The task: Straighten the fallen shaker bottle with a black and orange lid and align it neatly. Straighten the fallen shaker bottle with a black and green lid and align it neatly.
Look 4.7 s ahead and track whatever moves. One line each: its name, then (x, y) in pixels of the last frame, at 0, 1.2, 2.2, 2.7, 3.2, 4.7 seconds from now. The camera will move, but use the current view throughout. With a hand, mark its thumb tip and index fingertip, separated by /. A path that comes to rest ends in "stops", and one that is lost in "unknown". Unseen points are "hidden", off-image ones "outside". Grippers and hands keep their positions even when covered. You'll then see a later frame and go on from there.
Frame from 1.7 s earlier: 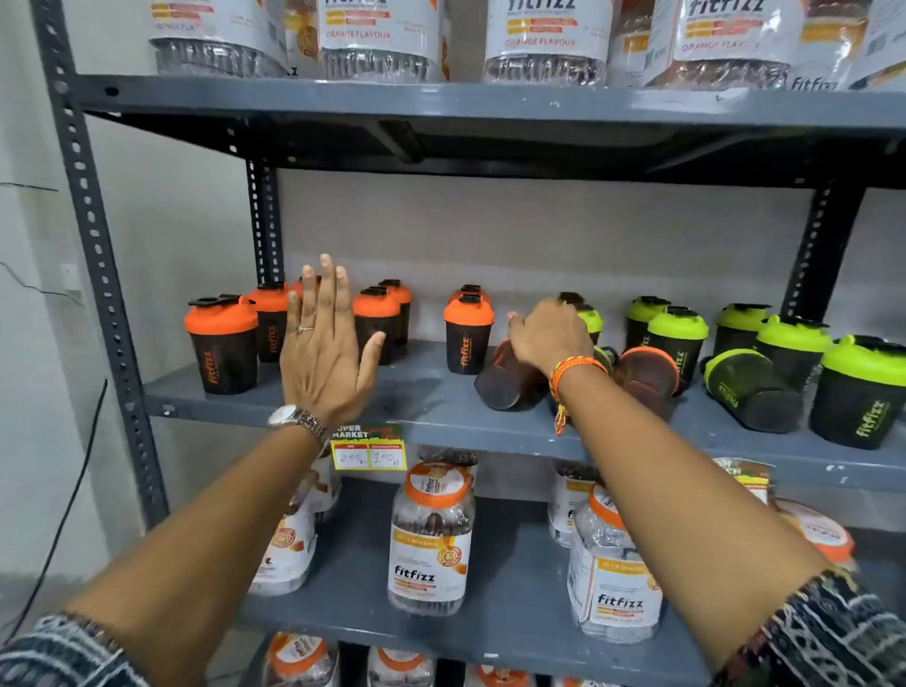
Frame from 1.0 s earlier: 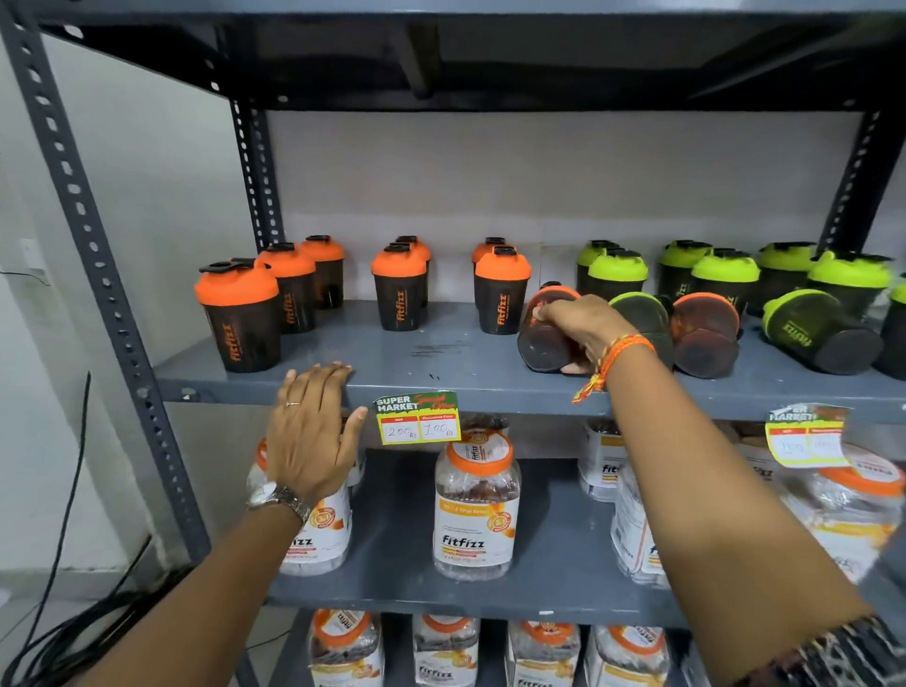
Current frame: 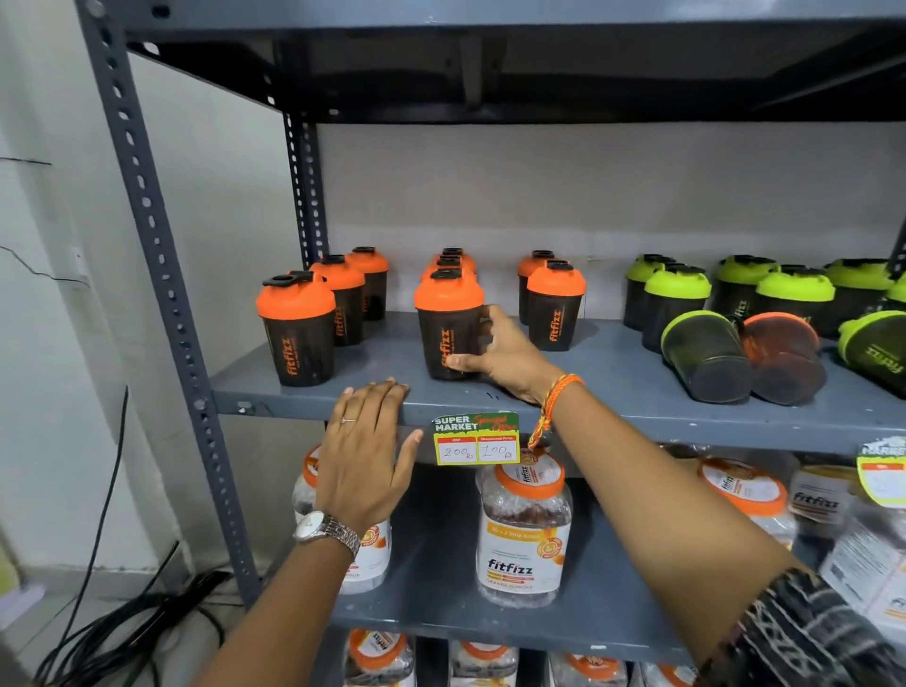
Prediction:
black shaker bottle with green lid: (705, 356) (694, 357) (696, 324) (704, 331) (706, 335) (720, 333)
black shaker bottle with orange lid: (781, 357) (781, 357) (781, 357) (781, 357) (781, 357) (812, 260)
left hand: (413, 430)/(400, 393) (619, 426)/(594, 389) (619, 447)/(599, 402) (617, 446)/(598, 403) (618, 444)/(599, 402) (629, 449)/(603, 400)
right hand: (447, 367)/(465, 323) (683, 328)/(741, 313) (714, 338)/(708, 331) (724, 353)/(725, 338) (736, 370)/(749, 324) (841, 285)/(811, 281)

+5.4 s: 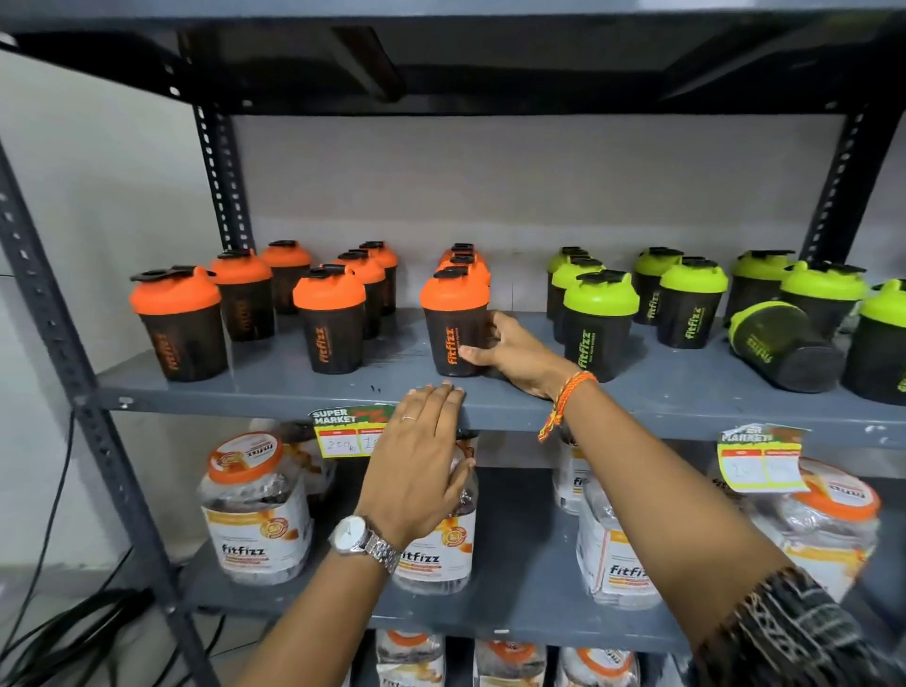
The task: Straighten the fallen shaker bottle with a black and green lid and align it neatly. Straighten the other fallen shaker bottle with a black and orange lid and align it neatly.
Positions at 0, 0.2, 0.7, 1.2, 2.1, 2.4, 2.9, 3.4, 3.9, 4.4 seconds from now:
black shaker bottle with green lid: (783, 346) (783, 346) (783, 346) (778, 344) (725, 314) (722, 324) (719, 334) (724, 334) (728, 334) (736, 337)
left hand: (472, 452)/(458, 387) (471, 455)/(454, 389) (485, 444)/(462, 396) (584, 442)/(558, 398) (576, 429)/(555, 396) (574, 431)/(556, 395) (590, 431)/(565, 400) (575, 379)/(565, 328) (606, 386)/(583, 334) (610, 388)/(583, 344)
right hand: (458, 356)/(463, 327) (460, 361)/(459, 329) (528, 374)/(538, 323) (792, 318)/(841, 323) (747, 344)/(726, 341) (737, 366)/(731, 331) (735, 380)/(724, 339) (738, 386)/(740, 333) (742, 383)/(737, 339) (749, 386)/(743, 340)

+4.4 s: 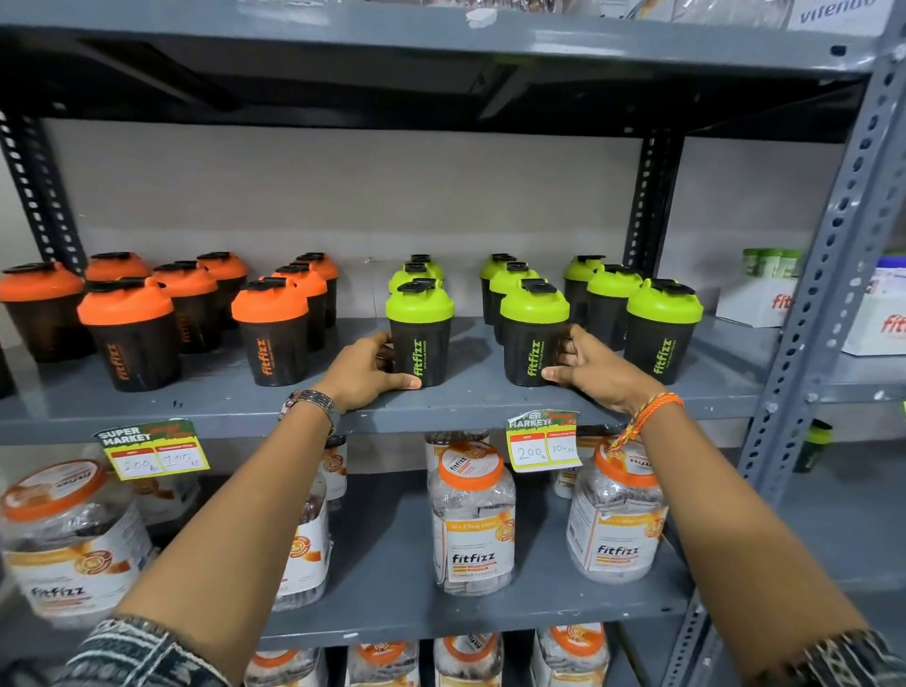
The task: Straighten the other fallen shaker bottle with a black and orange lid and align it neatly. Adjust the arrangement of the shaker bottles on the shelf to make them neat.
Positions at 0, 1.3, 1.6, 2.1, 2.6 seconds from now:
left hand: (419, 386)/(405, 345) (119, 371)/(76, 339) (135, 393)/(88, 334) (133, 390)/(103, 326) (134, 393)/(103, 325)
right hand: (543, 376)/(540, 335) (282, 393)/(298, 326) (268, 386)/(321, 316) (265, 381)/(292, 329) (271, 384)/(297, 333)

